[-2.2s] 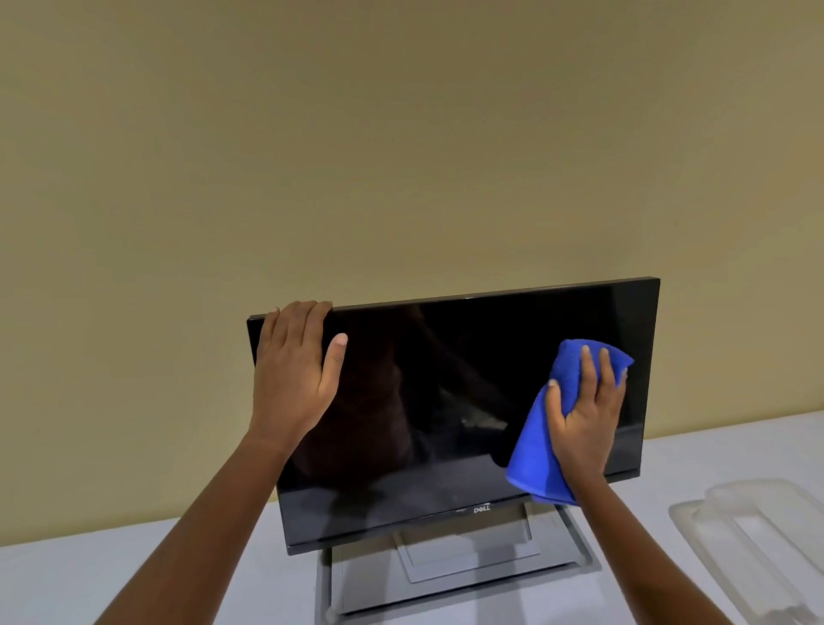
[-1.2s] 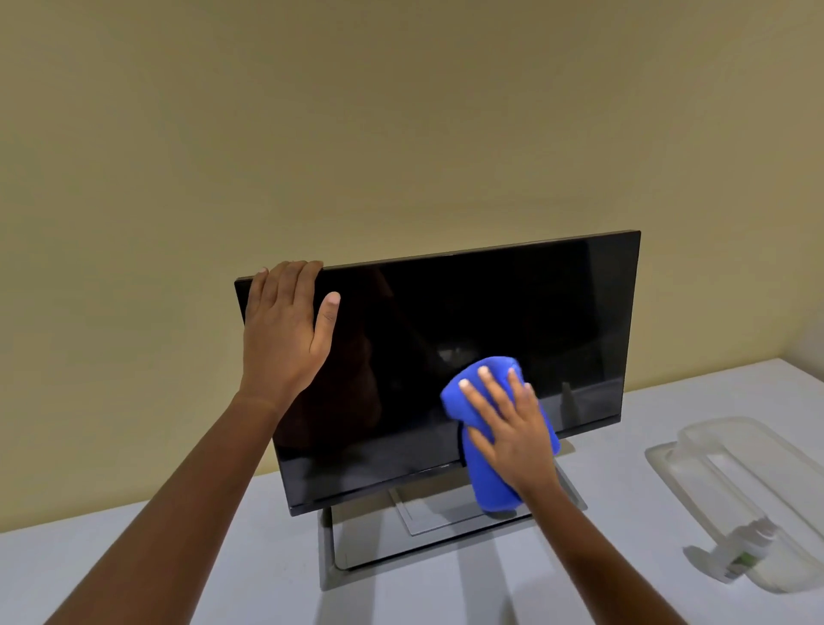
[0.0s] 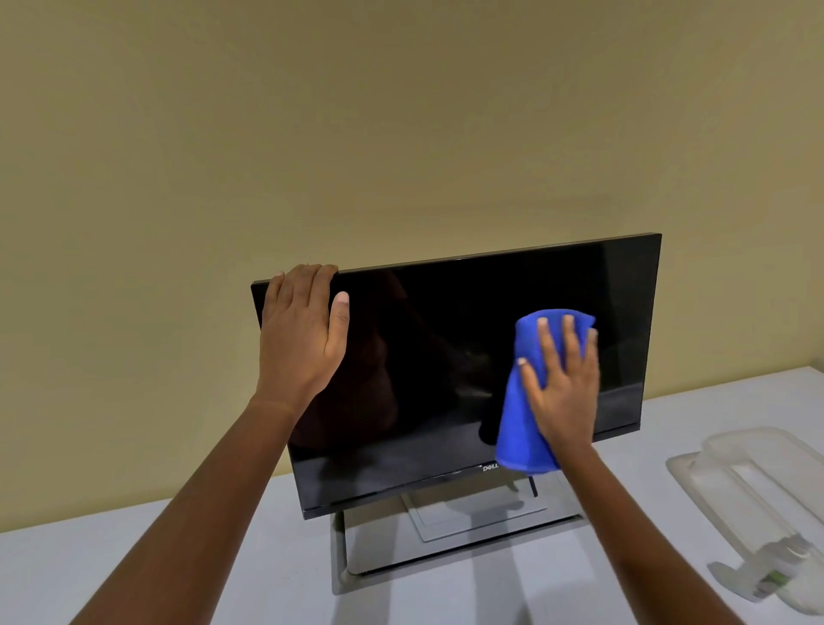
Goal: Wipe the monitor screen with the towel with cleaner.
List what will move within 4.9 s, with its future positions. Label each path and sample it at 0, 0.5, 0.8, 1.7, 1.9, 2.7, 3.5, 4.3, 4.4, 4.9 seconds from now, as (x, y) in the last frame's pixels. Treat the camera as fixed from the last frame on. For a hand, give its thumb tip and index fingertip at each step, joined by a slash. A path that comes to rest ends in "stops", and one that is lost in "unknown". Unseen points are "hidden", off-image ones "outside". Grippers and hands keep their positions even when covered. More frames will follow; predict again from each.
blue microfiber towel: (541, 389) (470, 382) (407, 388) (540, 340) (467, 360) (623, 336) (479, 401) (546, 335) (520, 342) (587, 331)
left hand: (339, 290)/(326, 271) (339, 290)/(326, 271) (338, 288)/(326, 270) (340, 283)/(328, 273) (338, 282)/(327, 274) (455, 271)/(437, 250) (449, 268)/(435, 253) (461, 274)/(441, 255) (461, 274)/(441, 257) (385, 282)/(365, 267)
right hand: (525, 358)/(545, 323) (425, 343)/(449, 306) (337, 397)/(327, 356) (524, 288)/(561, 262) (410, 344)/(418, 297) (612, 296)/(637, 265) (435, 408)/(421, 370) (503, 296)/(519, 262) (462, 315)/(473, 275) (571, 283)/(599, 252)

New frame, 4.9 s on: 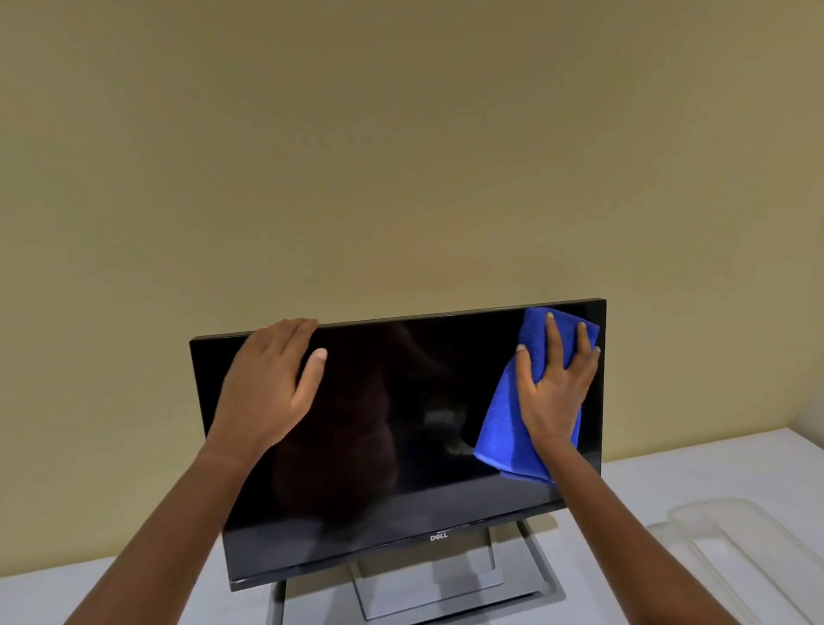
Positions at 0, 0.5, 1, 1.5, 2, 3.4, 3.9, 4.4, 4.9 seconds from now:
blue microfiber towel: (537, 396) (377, 419) (462, 419) (323, 419) (378, 514) (472, 515) (462, 543) (427, 616) outside
left hand: (319, 348)/(309, 328) (258, 357)/(250, 328) (216, 362)/(218, 332) (193, 353)/(216, 331) (188, 356)/(215, 333) (274, 555)/(232, 558) (219, 577)/(228, 566) (192, 579)/(228, 558) (180, 577)/(241, 563)
right hand: (521, 346)/(548, 317) (323, 387)/(339, 340) (452, 367)/(483, 338) (257, 430)/(243, 385) (350, 563)/(291, 550) (447, 563)/(398, 541) (435, 589)/(419, 573) (389, 613)/(392, 569) outside/(242, 581)

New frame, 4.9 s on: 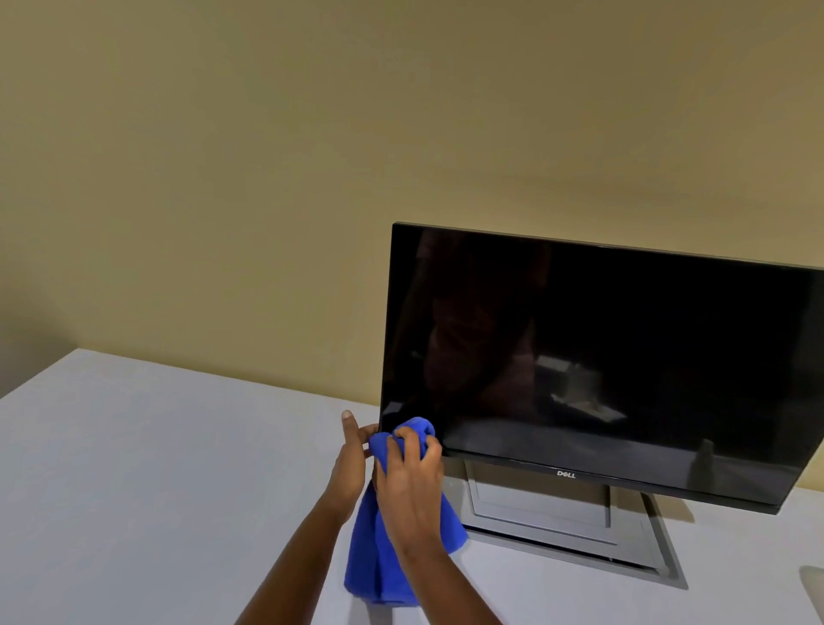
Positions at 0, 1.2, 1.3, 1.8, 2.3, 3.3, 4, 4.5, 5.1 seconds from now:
blue microfiber towel: (399, 518) (411, 493) (410, 490) (439, 513) (534, 541) (743, 590) (798, 537) outside (728, 425)
left hand: (347, 416)/(388, 426) (349, 429)/(402, 437) (348, 426)/(399, 434) (351, 420)/(376, 426) (405, 443)/(392, 437) (570, 528)/(580, 493) outside/(804, 486) outside/(802, 300) (720, 238)/(655, 265)
right hand: (373, 471)/(388, 439) (388, 452)/(386, 426) (388, 450)/(385, 421) (415, 507)/(422, 464) (514, 550)/(522, 506) (778, 519)/(780, 508) outside outside (703, 376)/(752, 364)

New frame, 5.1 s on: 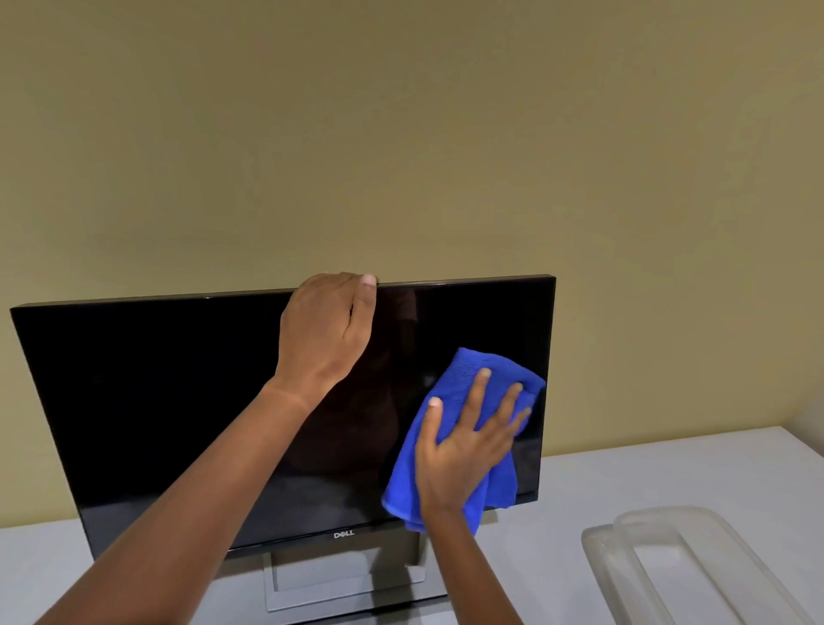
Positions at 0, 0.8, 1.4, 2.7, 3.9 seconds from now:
blue microfiber towel: (463, 438) (485, 370) (471, 453) (97, 622) outside
left hand: (365, 273)/(357, 300) (344, 279)/(377, 275) (274, 292)/(313, 278) (88, 529)/(119, 478) outside
right hand: (436, 395)/(477, 371) (453, 316)/(491, 289) (422, 445)/(426, 400) (112, 565)/(140, 489) (331, 592)/(333, 560)

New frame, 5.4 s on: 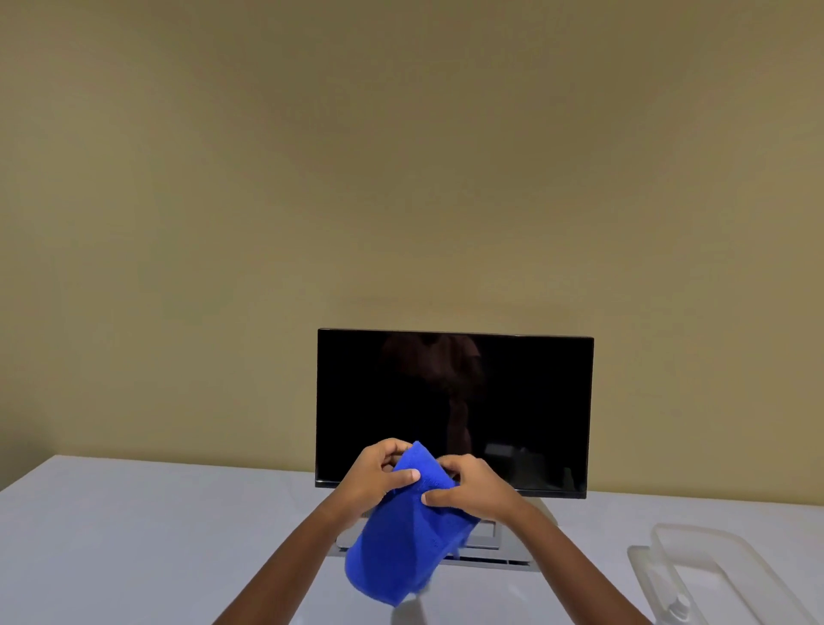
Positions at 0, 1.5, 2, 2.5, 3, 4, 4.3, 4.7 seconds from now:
blue microfiber towel: (409, 526) (409, 369) (369, 382) (363, 445) (382, 367) (446, 374) (431, 449) (483, 430)
left hand: (421, 469)/(423, 453) (328, 327)/(331, 320) (310, 314)/(337, 326) (305, 321)/(337, 327) (302, 323)/(335, 328) (373, 323)/(374, 333) (377, 328)/(373, 335) (394, 338)/(379, 332)
right hand: (420, 493)/(423, 476) (375, 371)/(389, 358) (343, 385)/(354, 351) (357, 464)/(329, 438) (360, 370)/(365, 341) (424, 382)/(422, 352) (426, 480)/(401, 448) (475, 443)/(451, 426)

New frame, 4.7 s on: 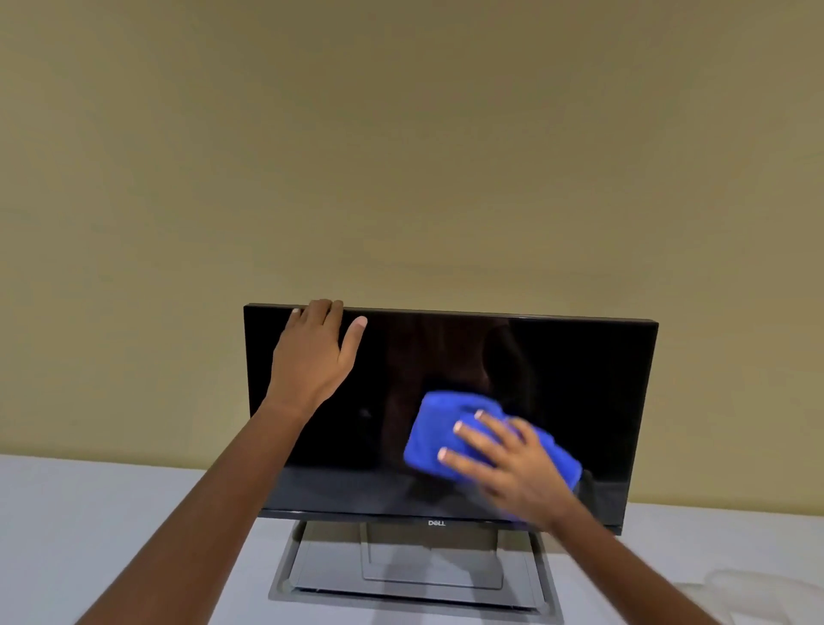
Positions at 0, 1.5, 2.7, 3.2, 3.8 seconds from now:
blue microfiber towel: (487, 451) (620, 361) (593, 408) (608, 530) (577, 541)
left hand: (355, 321)/(336, 309) (535, 326)/(515, 311) (539, 328)/(520, 311) (544, 340)/(524, 306) (554, 491)/(549, 492)
right hand: (474, 468)/(440, 447) (601, 378)/(599, 326) (573, 441)/(556, 389) (594, 580)/(551, 534) (582, 586)/(583, 507)

